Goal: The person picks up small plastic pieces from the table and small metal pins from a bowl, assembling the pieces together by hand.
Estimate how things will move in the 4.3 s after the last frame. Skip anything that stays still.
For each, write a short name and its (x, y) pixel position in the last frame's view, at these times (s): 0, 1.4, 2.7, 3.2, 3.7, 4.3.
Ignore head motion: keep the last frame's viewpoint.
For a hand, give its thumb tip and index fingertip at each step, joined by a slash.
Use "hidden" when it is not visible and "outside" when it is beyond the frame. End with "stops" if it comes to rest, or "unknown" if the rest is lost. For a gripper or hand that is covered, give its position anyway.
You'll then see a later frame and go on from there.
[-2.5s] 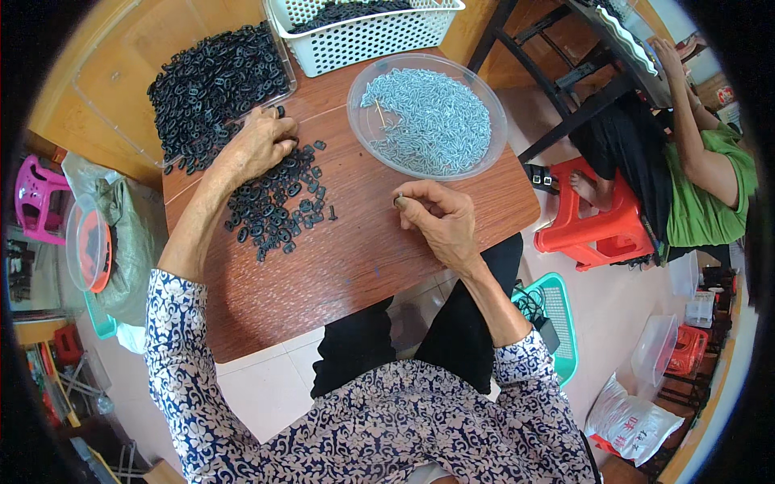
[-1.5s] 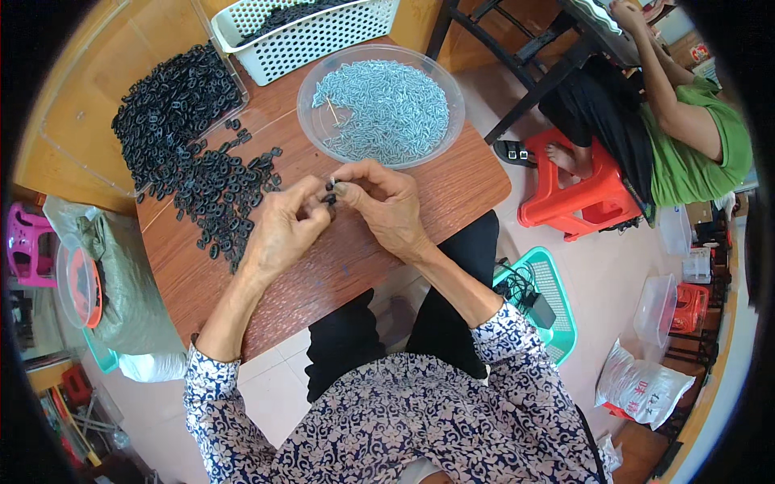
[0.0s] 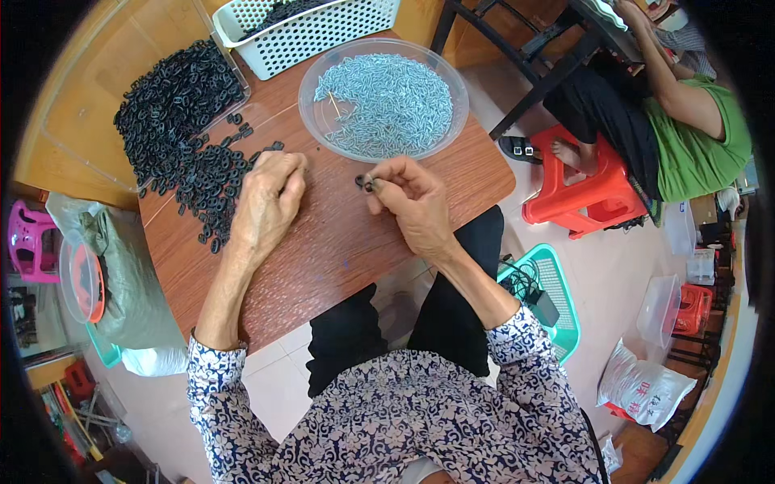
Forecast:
small black plastic insert: (367, 185) (379, 189) (370, 194) (362, 196) stops
black oval plastic shell: hidden (305, 213) hidden (334, 204) (339, 203) (339, 200)
left hand: (298, 178)/(301, 165) (291, 209)/(294, 189) (333, 216)/(336, 201) (324, 200)/(327, 192) (331, 197)/(341, 176) (336, 195)/(347, 162)
right hand: (373, 185)/(368, 181) (383, 188)/(379, 185) (376, 194)/(370, 187) (367, 197)/(360, 188) (360, 208)/(351, 196) (362, 205)/(354, 193)

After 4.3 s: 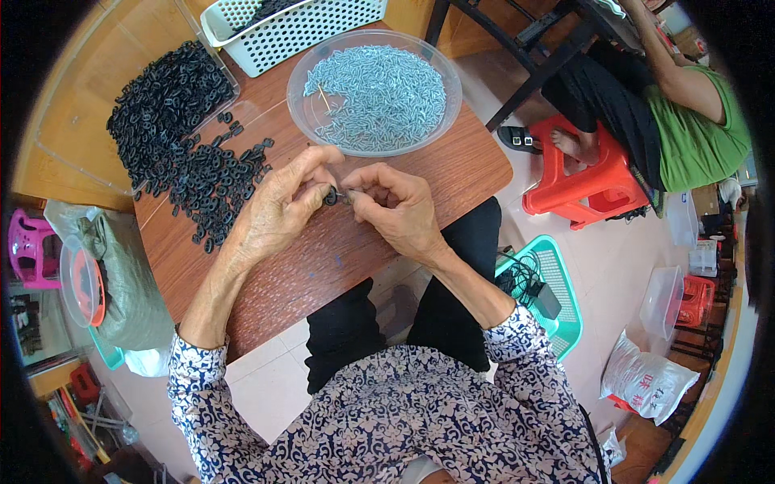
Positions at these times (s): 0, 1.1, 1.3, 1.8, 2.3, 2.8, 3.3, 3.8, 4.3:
small black plastic insert: (350, 197) (348, 179) (346, 185) hidden hidden hidden hidden hidden hidden
black oval plastic shell: (329, 196) (343, 167) (342, 172) (347, 181) stops
left hand: (326, 191)/(337, 157) (336, 175)/(347, 177) (332, 177)/(342, 189) (329, 189)/(331, 203) (332, 186)/(340, 205) stops
right hand: (354, 201)/(346, 189) (357, 181)/(354, 159) (356, 185)/(354, 162) (352, 198)/(342, 171) (348, 203)/(343, 176) (344, 210)/(338, 172) (345, 208)/(338, 177) (349, 205)/(342, 179) (341, 202)/(343, 184)

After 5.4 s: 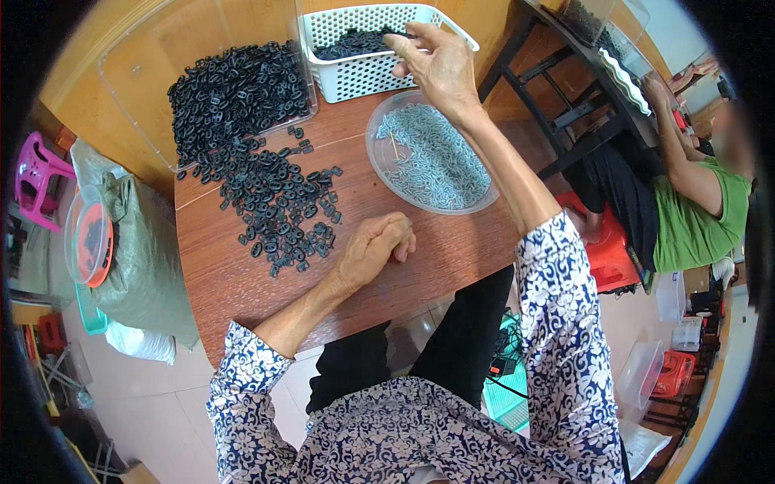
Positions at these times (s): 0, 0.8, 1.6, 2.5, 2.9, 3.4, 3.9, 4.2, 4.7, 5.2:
black oval plastic shell: hidden (345, 186) (367, 215) (345, 233) (352, 230) stops
small black plastic insert: hidden hidden hidden hidden (351, 186) (374, 220) (373, 213) (375, 216) (378, 229) (370, 227)
left hand: (400, 222)/(397, 250) (378, 230)/(384, 239) (354, 221)/(358, 212) (326, 175)/(322, 172) (341, 192)/(343, 188) (367, 218)/(378, 206) (371, 219)/(376, 218) (370, 221)/(376, 222) (374, 230)/(377, 235) (366, 229)/(373, 233)
right hand: (388, 49)/(391, 43) (351, 193)/(344, 183) (371, 227)/(372, 220) (347, 232)/(352, 224) (380, 207)/(380, 196) (388, 214)/(381, 213) (386, 218)/(380, 218) (389, 213)/(384, 215) (380, 166)/(384, 167) (396, 186)/(394, 182)

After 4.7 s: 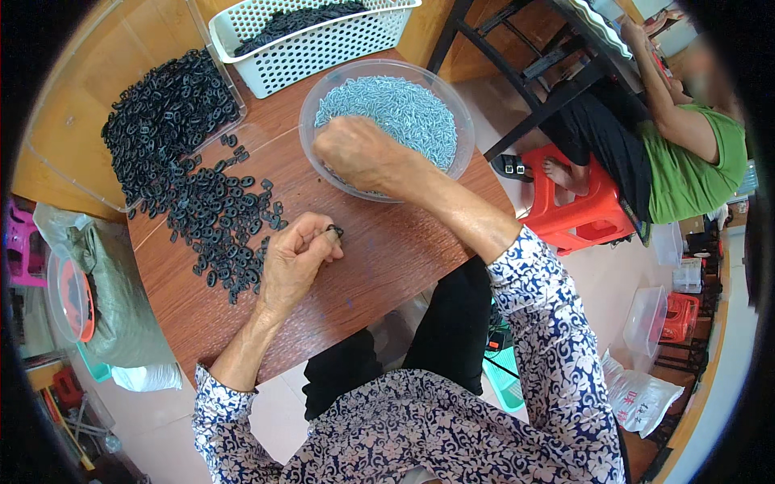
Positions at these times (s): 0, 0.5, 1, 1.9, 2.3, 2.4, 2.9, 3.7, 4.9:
small black plastic insert: (335, 230) (325, 230) (344, 245) (346, 241) (347, 239) (348, 241) (346, 237) (355, 232) (364, 228)
left hand: (330, 232)/(336, 237) (320, 234)/(329, 236) (337, 246)/(342, 255) (340, 246)/(344, 251) (341, 239)/(347, 245) (342, 243)/(348, 247) (343, 241)/(349, 241) (270, 202)/(283, 205) (330, 214)/(339, 210)
right hand: (329, 155)/(334, 155) (344, 181)/(341, 175) (357, 234)/(352, 226) (353, 238)/(349, 229) (359, 236)/(354, 235) (356, 238)/(353, 239) (357, 234)/(353, 236) (354, 237)/(355, 233) (365, 234)/(351, 221)

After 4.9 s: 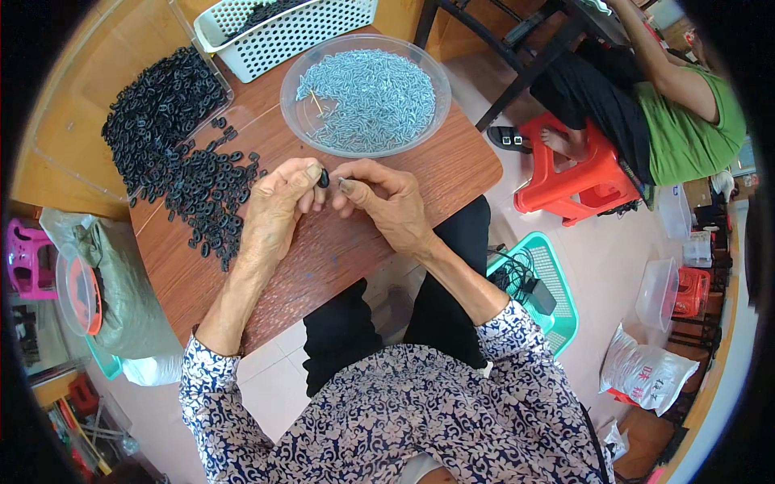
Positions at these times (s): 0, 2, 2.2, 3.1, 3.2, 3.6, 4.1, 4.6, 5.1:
small black plastic insert: (343, 184) (336, 186) (333, 188) (324, 197) (325, 197) (326, 197) (328, 196) hidden hidden
left hand: (309, 173)/(319, 171) (301, 182)/(318, 179) (299, 181)/(317, 176) (314, 187)/(322, 197) stops
right hand: (342, 188)/(330, 178) (339, 191)/(328, 178) (338, 190)/(328, 177) (330, 198)/(329, 174) (330, 199)/(329, 175) (331, 197)/(329, 174) (335, 193)/(331, 176) (332, 196)/(326, 180) (330, 205)/(324, 177)

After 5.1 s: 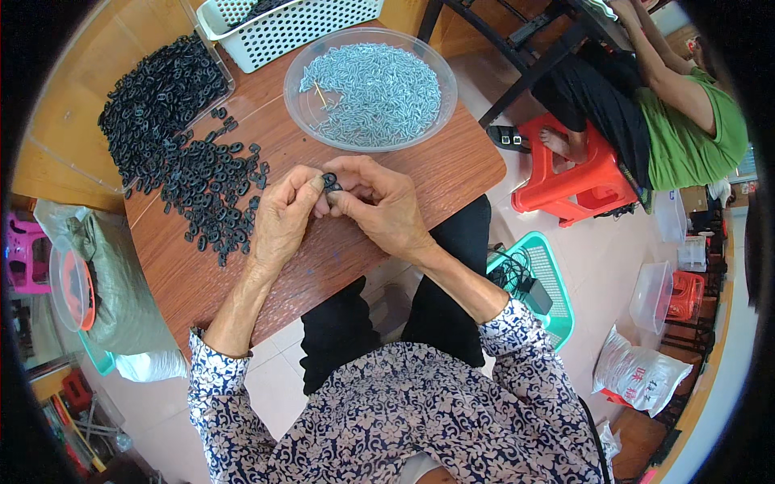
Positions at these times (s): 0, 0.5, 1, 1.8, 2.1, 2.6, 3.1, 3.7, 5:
left hand: (318, 181)/(327, 194) (321, 184)/(328, 196) (318, 190)/(323, 202) (324, 188)/(324, 208) (323, 190)/(325, 209) (320, 194)/(324, 210) (324, 191)/(324, 213) (320, 185)/(326, 202) (326, 192)/(332, 202)
right hand: (333, 200)/(327, 171) (332, 202)/(326, 172) (330, 210)/(324, 178) (333, 211)/(335, 188) (328, 210)/(330, 187) (331, 215)/(332, 191) (330, 212)/(331, 189) (330, 207)/(327, 183) (339, 191)/(328, 184)

